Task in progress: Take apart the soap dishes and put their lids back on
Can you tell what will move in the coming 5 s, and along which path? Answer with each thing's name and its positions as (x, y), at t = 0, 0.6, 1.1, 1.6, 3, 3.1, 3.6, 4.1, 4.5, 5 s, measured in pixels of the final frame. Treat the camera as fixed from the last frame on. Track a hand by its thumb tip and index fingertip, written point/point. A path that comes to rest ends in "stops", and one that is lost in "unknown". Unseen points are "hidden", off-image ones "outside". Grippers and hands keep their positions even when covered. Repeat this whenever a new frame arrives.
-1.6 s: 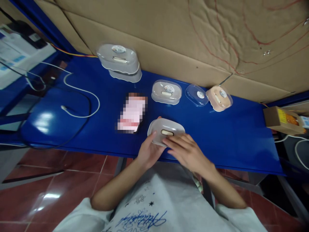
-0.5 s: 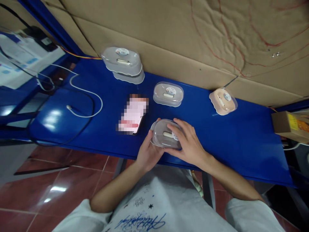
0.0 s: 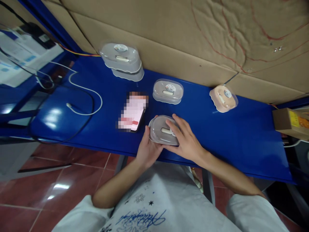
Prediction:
gray soap dish drain tray: (165, 131) (163, 131) (176, 125) (196, 100) stops
clear soap dish lid: (166, 129) (164, 129) (177, 123) (197, 97) stops
cream soap dish base: (166, 132) (164, 132) (177, 127) (195, 101) stops
peach soap dish drain tray: (223, 99) (223, 99) (223, 99) (225, 98) (158, 139) (158, 144) (165, 141) (161, 143) (163, 133) (166, 130)
clear soap dish lid: (225, 97) (225, 97) (225, 97) (226, 96) (169, 123) (167, 120) (164, 112) stops
cream soap dish base: (222, 101) (222, 101) (222, 101) (224, 100) (157, 142) (157, 147) (166, 144) (156, 157) (145, 150) (146, 157)
left hand: (148, 123)/(159, 117) (148, 123)/(158, 117) (162, 127)/(168, 121) (166, 132)/(174, 127) (141, 136)/(156, 128) (140, 139)/(154, 132) (149, 140)/(163, 133) (143, 150)/(148, 140) (137, 160)/(132, 149) (139, 162)/(137, 164)
right hand: (164, 145)/(167, 120) (165, 145)/(165, 121) (178, 138)/(177, 114) (211, 104)/(222, 90) (171, 135)/(171, 114) (169, 130)/(167, 111) (164, 160)/(163, 132) (163, 154)/(161, 131) (165, 147)/(159, 129) (169, 142)/(159, 128)

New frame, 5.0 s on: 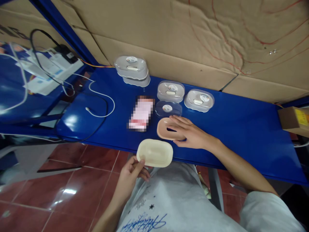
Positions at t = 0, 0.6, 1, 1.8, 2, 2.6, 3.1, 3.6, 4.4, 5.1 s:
peach soap dish drain tray: (171, 129) (172, 122) (172, 122) (162, 140) (163, 140) (167, 141) (166, 139) (169, 146) (171, 136) (195, 116)
clear soap dish lid: (168, 109) (168, 109) (168, 109) (168, 109) (168, 109) (170, 114) (165, 136) (169, 145) (171, 135) (196, 115)
cream soap dish base: (154, 153) (163, 145) (156, 155) (162, 141) (163, 141) (166, 141) (166, 141) (169, 147) (171, 137) (194, 118)
left hand: (147, 159)/(145, 162) (152, 155)/(159, 165) (133, 146)/(153, 141) (152, 140)/(161, 131) (156, 140)/(163, 132) (152, 134)/(166, 132) (149, 134)/(166, 132) (155, 146)/(165, 132) (160, 133)/(159, 128) (177, 129)/(179, 116)
right hand: (175, 141)/(165, 128) (170, 161)/(164, 158) (174, 146)/(167, 135) (173, 151)/(166, 148) (176, 147)/(167, 140) (176, 126)/(173, 112) (173, 153)/(167, 137) (176, 155)/(175, 127) (181, 153)/(183, 117) (197, 129)/(208, 110)

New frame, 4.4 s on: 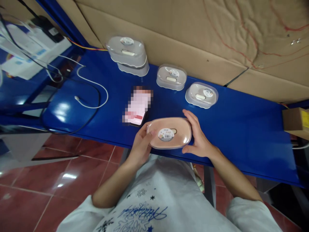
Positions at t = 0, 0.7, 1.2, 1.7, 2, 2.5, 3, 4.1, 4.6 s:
peach soap dish drain tray: (169, 133) (196, 113) (207, 110) stops
clear soap dish lid: (168, 133) (197, 111) (207, 107) stops
cream soap dish base: (169, 135) (195, 115) (206, 111) stops
gray soap dish drain tray: (171, 78) (171, 78) (172, 82) (178, 133) (173, 136) (170, 139) (170, 139) (174, 110) (174, 110)
clear soap dish lid: (172, 75) (172, 75) (173, 79) (179, 131) (180, 125) (170, 99) (174, 88) stops
cream soap dish base: (171, 80) (171, 80) (172, 85) (177, 135) (172, 137) (170, 140) (170, 140) (163, 137) (170, 139)
left hand: (157, 130)/(157, 124) (176, 126)/(179, 112) (174, 94)/(178, 78) (176, 145)/(180, 123) (167, 147)/(163, 123) (159, 150)/(159, 131) (162, 150)/(162, 130) (157, 149)/(158, 135) (137, 135)/(148, 127)
right hand: (179, 152)/(183, 113) (197, 126)/(211, 107) (205, 120)/(223, 105) (181, 148)/(180, 126) (184, 139)/(182, 120) (175, 111)/(171, 99) (172, 149)/(167, 133) (166, 153)/(159, 138) (171, 152)/(168, 147)

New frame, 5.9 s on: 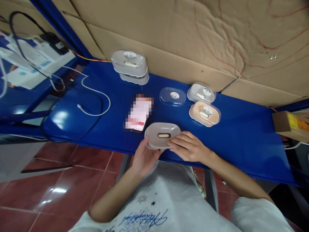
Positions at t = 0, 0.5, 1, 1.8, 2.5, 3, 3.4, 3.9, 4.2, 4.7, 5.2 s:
peach soap dish drain tray: (205, 114) (205, 114) (205, 114) (205, 114) (205, 114) (205, 114) (205, 114) (205, 114) (208, 118) (194, 139) (188, 148)
clear soap dish lid: (206, 112) (206, 112) (206, 112) (206, 112) (206, 112) (206, 112) (206, 112) (206, 112) (209, 116) (198, 136) (202, 116)
cream soap dish base: (204, 115) (204, 115) (204, 115) (204, 115) (204, 115) (204, 115) (204, 115) (204, 115) (207, 120) (193, 141) (187, 149)
gray soap dish drain tray: (163, 135) (166, 137) (167, 137) (167, 137) (170, 134) (171, 134) (173, 124) (171, 108) stops
clear soap dish lid: (173, 96) (173, 96) (170, 101) (167, 135) (171, 132) (171, 131) (174, 122) (172, 106) stops
cream soap dish base: (163, 137) (166, 138) (167, 139) (167, 138) (170, 135) (171, 135) (173, 126) (171, 110) stops
left hand: (150, 134)/(156, 127) (152, 133)/(157, 126) (153, 133)/(159, 126) (151, 133)/(163, 129) (154, 127)/(167, 126) (155, 124)/(166, 125) (155, 125)/(166, 123) (160, 135)/(168, 130) (170, 139)/(177, 135) (174, 135)/(185, 135) (174, 137)/(182, 140)
right hand: (172, 149)/(168, 145) (176, 129)/(168, 119) (172, 118)/(171, 104) (170, 152)/(165, 136) (171, 147)/(169, 127) (176, 149)/(176, 126) (178, 135)/(176, 120) (180, 125)/(179, 107) (201, 129)/(203, 116) (199, 152)/(196, 128) (199, 125)/(201, 111)

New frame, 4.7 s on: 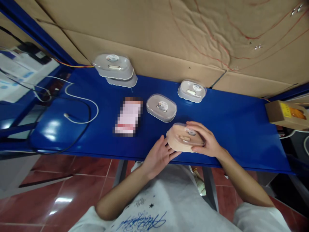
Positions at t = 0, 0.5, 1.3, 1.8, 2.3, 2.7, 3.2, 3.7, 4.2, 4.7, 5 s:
peach soap dish drain tray: (184, 139) (179, 148) (179, 145) (189, 124) (192, 126) (192, 126) (193, 124) (173, 141) (176, 142) (175, 139) (175, 139)
clear soap dish lid: (186, 135) (192, 114) (195, 108) (195, 108) (195, 108) (195, 108) (195, 108) (195, 108) (191, 117) (174, 137) (174, 137)
cream soap dish base: (184, 140) (179, 149) (179, 147) (176, 152) (179, 146) (180, 144) (169, 147) (174, 142) stops
left hand: (165, 136)/(177, 135) (166, 138)/(173, 140) (163, 134)/(182, 135) (163, 139)/(180, 143) (164, 144)/(164, 133) (155, 146)/(157, 136) (156, 138)/(165, 136) (167, 135)/(178, 133) (166, 134)/(172, 131) (163, 126)/(179, 129) (163, 126)/(179, 129)
right hand: (191, 150)/(187, 127) (192, 123)/(192, 109) (181, 159)/(176, 142) (188, 139)/(187, 121) (178, 161)/(173, 147) (180, 158)/(178, 154) (190, 137)/(187, 127) (178, 157)/(169, 148) (189, 127)/(191, 114) (182, 151)/(177, 137) (179, 154)/(176, 136)

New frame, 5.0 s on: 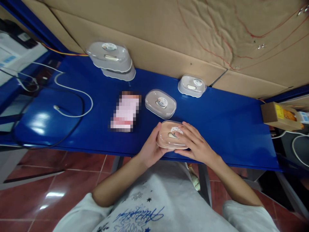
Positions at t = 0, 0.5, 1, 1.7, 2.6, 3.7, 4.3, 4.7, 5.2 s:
gray soap dish drain tray: (192, 87) (192, 87) (192, 87) (192, 87) (200, 96) (171, 140) (169, 143) (172, 141) (178, 141)
clear soap dish lid: (193, 84) (193, 84) (193, 84) (193, 84) (201, 94) (172, 136) (181, 124) (183, 117) (183, 117)
cream soap dish base: (191, 88) (191, 88) (191, 88) (191, 88) (200, 98) (170, 142) (169, 145) (172, 144) (174, 151)
peach soap dish drain tray: (173, 136) (175, 136) (177, 135) (181, 124) (187, 108) stops
clear soap dish lid: (174, 134) (176, 134) (179, 132) (183, 121) (188, 106) stops
cream soap dish base: (173, 137) (176, 138) (177, 136) (182, 125) (187, 110) stops
left hand: (162, 122)/(178, 126) (163, 121)/(178, 126) (163, 121)/(178, 125) (164, 121)/(173, 120) (171, 136)/(178, 135) (153, 134)/(161, 128) (153, 143)/(153, 131) (161, 147)/(158, 129) (163, 155)/(160, 133)
right hand: (177, 151)/(175, 133) (177, 153)/(180, 134) (182, 148)/(181, 135) (186, 137)/(185, 123) (202, 107)/(206, 96) (179, 151)/(178, 134) (186, 134)/(186, 122) (174, 159)/(170, 141) (182, 148)/(175, 137)

